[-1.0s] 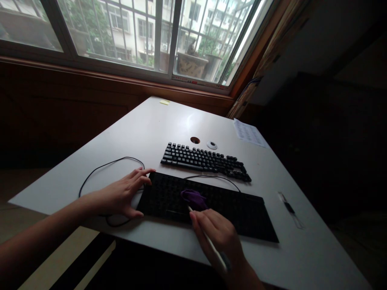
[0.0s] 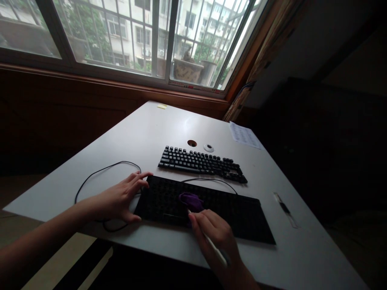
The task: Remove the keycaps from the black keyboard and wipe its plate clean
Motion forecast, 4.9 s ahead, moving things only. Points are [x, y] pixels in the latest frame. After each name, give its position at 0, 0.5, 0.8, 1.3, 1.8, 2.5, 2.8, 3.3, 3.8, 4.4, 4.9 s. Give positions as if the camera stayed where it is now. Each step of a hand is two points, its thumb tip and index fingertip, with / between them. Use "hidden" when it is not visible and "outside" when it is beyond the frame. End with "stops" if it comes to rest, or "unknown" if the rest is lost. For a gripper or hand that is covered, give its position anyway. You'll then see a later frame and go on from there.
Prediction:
purple cloth: [191, 202] [192, 202] [191, 201] [192, 203] [192, 203] [192, 206] [192, 202] [192, 212] [195, 217] [194, 215] [204, 219]
white toothbrush: [208, 239] [205, 236] [205, 229] [209, 230] [204, 239] [206, 237] [196, 238] [210, 231] [222, 210] [224, 233] [245, 228]
left hand: [137, 216]/[148, 190] [137, 217]/[148, 190] [136, 217]/[149, 189] [141, 222]/[162, 186] [143, 221]/[161, 187] [142, 222]/[160, 187] stops
right hand: [193, 218]/[188, 223] [192, 216]/[189, 227] [192, 213]/[191, 226] [195, 214]/[191, 221] [193, 215]/[191, 228] [193, 216]/[191, 225] [188, 215]/[188, 228] [195, 213]/[195, 228] [211, 199]/[206, 207] [205, 218]/[205, 230] [221, 215]/[219, 225]

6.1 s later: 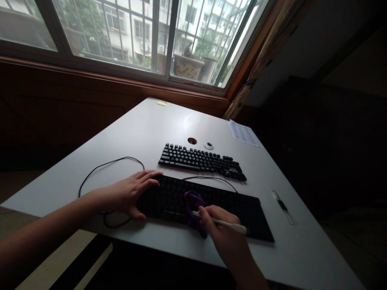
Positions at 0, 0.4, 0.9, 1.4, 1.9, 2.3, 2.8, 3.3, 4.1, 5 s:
purple cloth: [194, 209] [195, 210] [195, 210] [194, 211] [194, 211] [199, 213] [198, 213] [195, 211] [191, 206] [189, 202]
white toothbrush: [220, 222] [219, 224] [219, 224] [220, 219] [219, 219] [237, 225] [225, 223] [218, 215] [211, 214] [211, 216]
right hand: [202, 210]/[202, 224] [201, 211]/[201, 225] [201, 210]/[202, 226] [202, 207]/[201, 221] [202, 206]/[199, 217] [216, 209]/[216, 221] [206, 208]/[203, 217] [201, 204]/[198, 215] [195, 204]/[194, 216] [195, 207]/[193, 219]

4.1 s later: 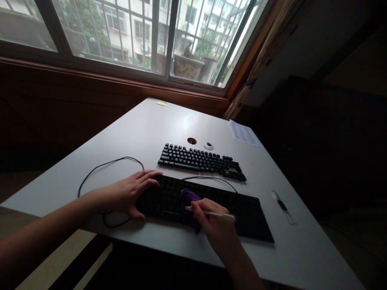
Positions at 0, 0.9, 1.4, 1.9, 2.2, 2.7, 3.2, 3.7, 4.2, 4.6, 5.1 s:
purple cloth: [190, 205] [189, 202] [189, 201] [193, 211] [207, 220] [221, 223] [205, 212] [206, 213] [205, 209] stops
white toothbrush: [210, 213] [210, 216] [215, 223] [224, 247] [245, 240] [265, 242] [236, 244] [246, 241] [233, 236] [232, 241] [231, 242]
right hand: [194, 204]/[193, 216] [194, 207]/[193, 218] [195, 210]/[187, 201] [197, 222]/[188, 219] [214, 222]/[207, 224] [229, 222]/[222, 222] [211, 223]/[206, 220] [215, 223]/[211, 220] [209, 218]/[204, 219] [210, 221]/[205, 225] [208, 221]/[204, 227]

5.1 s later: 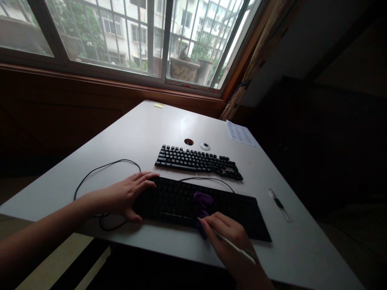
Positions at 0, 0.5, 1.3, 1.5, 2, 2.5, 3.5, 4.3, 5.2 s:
white toothbrush: [227, 241] [227, 236] [220, 238] [211, 242] [215, 238] [213, 244] [223, 236] [228, 234] [231, 225]
right hand: [205, 220]/[201, 227] [204, 221]/[201, 229] [200, 220]/[194, 222] [197, 219]/[192, 223] [198, 218]/[193, 223] [196, 221]/[192, 229] [200, 220]/[195, 227] [206, 219]/[204, 229] [209, 208]/[203, 206]

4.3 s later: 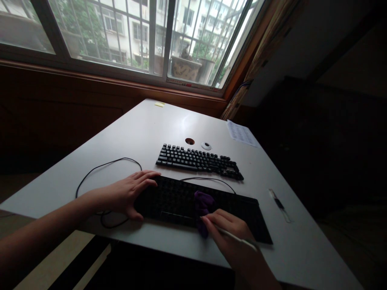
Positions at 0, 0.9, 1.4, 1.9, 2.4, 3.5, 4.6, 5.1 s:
purple cloth: [203, 209] [204, 204] [200, 199] [203, 204] [209, 210] [204, 204] stops
white toothbrush: [229, 234] [232, 224] [221, 216] [229, 210] [243, 215] [208, 243] [214, 241] [208, 236]
right hand: [206, 219]/[204, 229] [210, 208]/[204, 205] [201, 204]/[196, 203] [207, 202]/[205, 206] [218, 200]/[217, 203] [199, 218]/[198, 229] [202, 215]/[202, 229] [201, 215]/[199, 224]

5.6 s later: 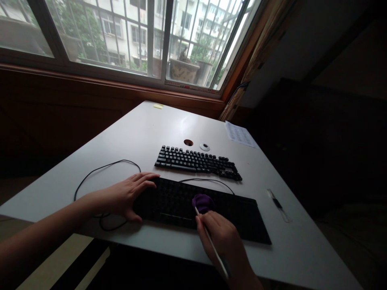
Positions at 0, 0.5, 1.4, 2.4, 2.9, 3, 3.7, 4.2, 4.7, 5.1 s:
white toothbrush: [212, 242] [212, 234] [224, 231] [217, 210] [214, 224] [210, 221] [208, 222] [209, 232] [211, 227] [207, 225]
right hand: [200, 216]/[199, 228] [203, 215]/[201, 224] [208, 214]/[206, 217] [200, 200]/[198, 206] [198, 210]/[195, 216] [198, 209]/[195, 214] [199, 209]/[196, 218] [196, 213]/[197, 225] [198, 212]/[197, 224] [197, 211]/[196, 221]

